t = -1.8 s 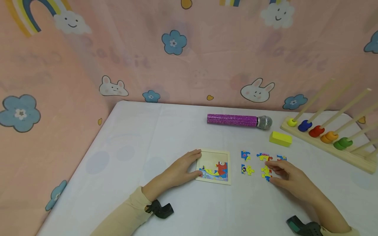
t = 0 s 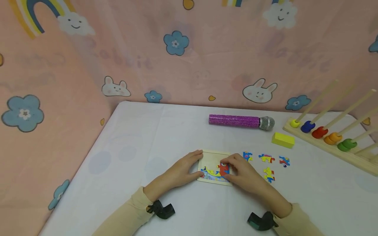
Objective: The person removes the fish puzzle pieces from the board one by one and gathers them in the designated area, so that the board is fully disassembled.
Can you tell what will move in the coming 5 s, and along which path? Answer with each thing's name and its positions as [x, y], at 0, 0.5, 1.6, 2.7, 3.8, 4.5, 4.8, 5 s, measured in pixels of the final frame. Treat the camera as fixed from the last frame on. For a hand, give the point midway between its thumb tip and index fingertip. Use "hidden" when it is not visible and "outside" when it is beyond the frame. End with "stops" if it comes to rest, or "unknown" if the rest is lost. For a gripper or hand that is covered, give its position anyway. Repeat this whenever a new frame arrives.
red fish-tail puzzle piece: [224, 168] [223, 168] [225, 167] [270, 173] [287, 177] stops
right hand: [226, 168] [227, 169] [229, 166] [273, 171] [291, 173] [285, 170] [269, 173] [255, 174]

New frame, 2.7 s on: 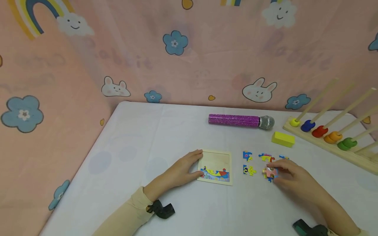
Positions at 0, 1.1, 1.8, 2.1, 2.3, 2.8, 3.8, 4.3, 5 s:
red fish-tail puzzle piece: [270, 172] [287, 176] stops
right hand: [273, 171] [291, 173] [285, 170] [269, 172] [255, 174] [220, 170] [210, 172] stops

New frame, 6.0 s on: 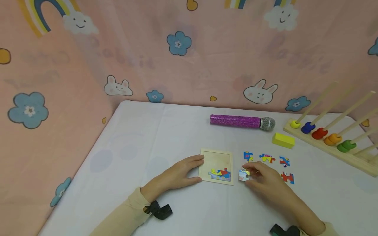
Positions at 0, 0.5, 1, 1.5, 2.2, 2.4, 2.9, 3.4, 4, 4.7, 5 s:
blue and yellow corner puzzle piece: [244, 175] [250, 186] stops
blue and yellow fish-belly puzzle piece: [217, 174] [217, 174] [217, 174] [217, 174] [217, 174] [217, 174] [216, 174] [216, 175] [216, 174] [217, 173] [224, 171]
right hand: [248, 173] [253, 183] [253, 184] [252, 183] [234, 178] [226, 176] [218, 174] [217, 176] [218, 174] [221, 173] [228, 171]

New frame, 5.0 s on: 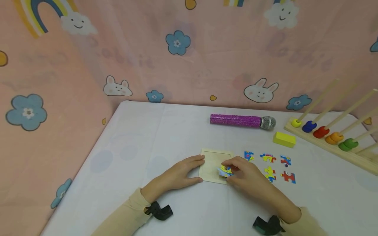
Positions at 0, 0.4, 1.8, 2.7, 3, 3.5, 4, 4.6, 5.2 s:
blue and yellow fish-belly puzzle piece: [224, 171] [247, 177] [273, 191] stops
right hand: [229, 171] [250, 176] [277, 191] [264, 180] [250, 177] [232, 172] stops

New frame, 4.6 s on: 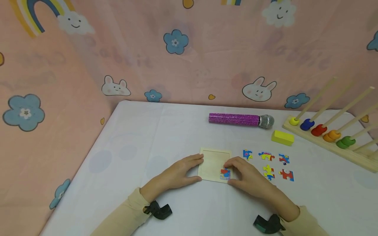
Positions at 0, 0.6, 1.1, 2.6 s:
blue and red corner puzzle piece: [226, 174] [225, 174] [225, 174] [289, 186]
right hand: [230, 173] [230, 173] [229, 172] [290, 184]

